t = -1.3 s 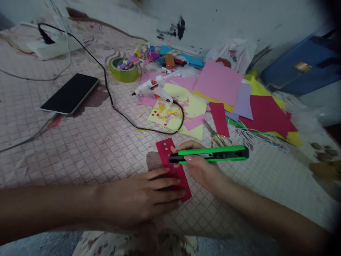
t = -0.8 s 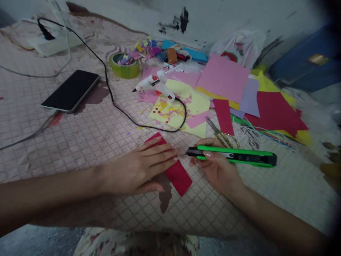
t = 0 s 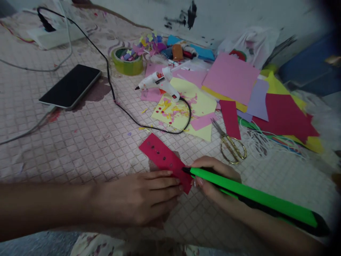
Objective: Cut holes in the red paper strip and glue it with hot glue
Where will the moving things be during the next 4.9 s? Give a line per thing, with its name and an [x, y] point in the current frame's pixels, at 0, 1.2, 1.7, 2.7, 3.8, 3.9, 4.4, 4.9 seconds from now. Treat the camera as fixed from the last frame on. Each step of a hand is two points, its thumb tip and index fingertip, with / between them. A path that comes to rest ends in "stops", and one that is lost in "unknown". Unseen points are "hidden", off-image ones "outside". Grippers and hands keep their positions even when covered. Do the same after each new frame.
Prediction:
green and black utility knife: [251, 198] [246, 204] [246, 207] [247, 206] [249, 208] [249, 208] [247, 207] [247, 210]
right hand: [199, 173]/[193, 171] [194, 177]/[186, 172] [191, 176]/[183, 173] [196, 178]/[188, 172] [196, 177]/[188, 172] [197, 177]/[189, 172] [194, 178]/[187, 173] [193, 179]/[185, 174]

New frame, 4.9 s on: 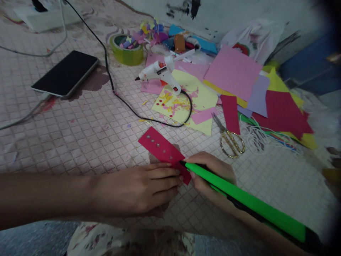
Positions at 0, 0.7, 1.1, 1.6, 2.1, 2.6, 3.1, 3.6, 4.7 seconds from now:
green and black utility knife: [246, 199] [249, 201] [246, 200] [249, 196] [246, 198] [243, 198] [244, 193] [242, 194] [239, 182]
left hand: [169, 213]/[179, 194] [169, 212]/[180, 192] [169, 211]/[179, 193] [168, 212]/[180, 192] [169, 211]/[181, 192] [169, 212]/[181, 192] [168, 211]/[180, 192] [169, 212]/[180, 193] [167, 172]/[170, 154]
right hand: [193, 171]/[186, 166] [195, 172]/[187, 165] [193, 171]/[186, 165] [197, 168]/[190, 163] [193, 170]/[188, 164] [195, 169]/[186, 165] [194, 166]/[187, 164] [193, 168]/[185, 164] [193, 178]/[187, 176]

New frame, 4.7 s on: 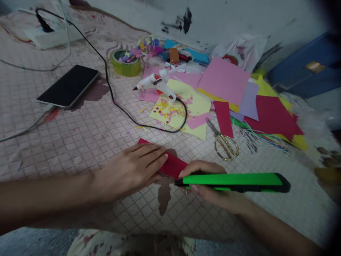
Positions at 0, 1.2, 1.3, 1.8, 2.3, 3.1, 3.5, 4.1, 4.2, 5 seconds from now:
green and black utility knife: [231, 183] [235, 161] [243, 167] [230, 161] [232, 178] [232, 173] stops
left hand: [165, 176]/[168, 159] [165, 178]/[166, 164] [164, 176]/[166, 165] [161, 186]/[166, 177] [163, 188]/[174, 181] [166, 187]/[180, 177] stops
right hand: [190, 181]/[183, 179] [202, 168]/[195, 162] [201, 170]/[194, 163] [201, 162]/[194, 156] [190, 161]/[185, 156] [190, 162]/[183, 161] [189, 162]/[182, 160] [187, 164]/[180, 161] [189, 161]/[183, 160] [187, 161]/[182, 160]

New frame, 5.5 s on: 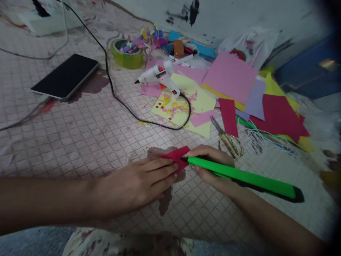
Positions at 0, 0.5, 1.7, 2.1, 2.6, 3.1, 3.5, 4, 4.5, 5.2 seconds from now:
red paper strip with holes: [164, 164] [163, 164] [163, 164] [163, 165] [164, 165] [163, 164] [163, 165] [164, 168] [166, 177] [169, 181]
green and black utility knife: [241, 177] [239, 178] [241, 183] [240, 189] [243, 184] [241, 186] [239, 189] [245, 175] [236, 162] [246, 185]
left hand: [167, 187]/[183, 177] [166, 187]/[182, 177] [167, 187]/[182, 178] [166, 188]/[182, 178] [169, 196]/[181, 177] [169, 198]/[181, 177] [168, 202]/[181, 178] [167, 211]/[181, 182] [165, 195]/[176, 189] [163, 229]/[183, 187]
right hand: [193, 160]/[188, 161] [190, 161]/[185, 160] [188, 161]/[185, 160] [191, 165]/[184, 161] [194, 161]/[188, 160] [191, 163]/[186, 161] [191, 163]/[185, 161] [197, 159]/[193, 152] [196, 153]/[192, 146] [195, 160]/[190, 155]

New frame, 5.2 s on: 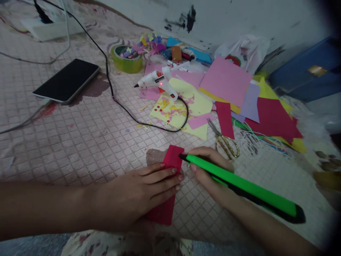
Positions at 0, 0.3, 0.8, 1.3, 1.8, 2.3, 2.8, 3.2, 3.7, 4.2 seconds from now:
green and black utility knife: [240, 185] [234, 190] [232, 189] [231, 192] [231, 187] stops
left hand: [161, 230]/[181, 188] [160, 231]/[183, 189] [161, 229]/[183, 190] [161, 226]/[182, 190] [160, 228]/[182, 190] [160, 225]/[181, 189] [159, 227]/[181, 190] [159, 222]/[181, 189] stops
right hand: [193, 162]/[188, 157] [188, 167]/[181, 162] [188, 167]/[180, 162] [186, 170]/[178, 163] [188, 165]/[181, 162] stops

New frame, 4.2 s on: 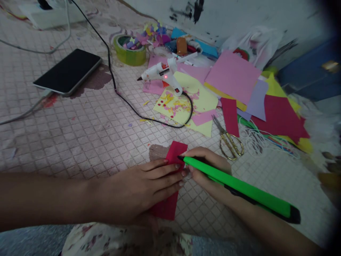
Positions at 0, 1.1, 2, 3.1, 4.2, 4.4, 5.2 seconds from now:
green and black utility knife: [237, 186] [238, 186] [238, 171] [235, 187] [232, 189] [232, 190] [260, 179]
left hand: [161, 216]/[183, 185] [162, 219]/[184, 185] [166, 228]/[179, 190] [171, 229]/[179, 192] [170, 226]/[180, 192] [171, 225]/[179, 192] [166, 180]/[184, 160]
right hand: [191, 162]/[184, 158] [192, 162]/[185, 158] [194, 157]/[191, 150] [188, 165]/[181, 159] [187, 166]/[178, 160] [184, 167]/[177, 160] [207, 156]/[205, 149]

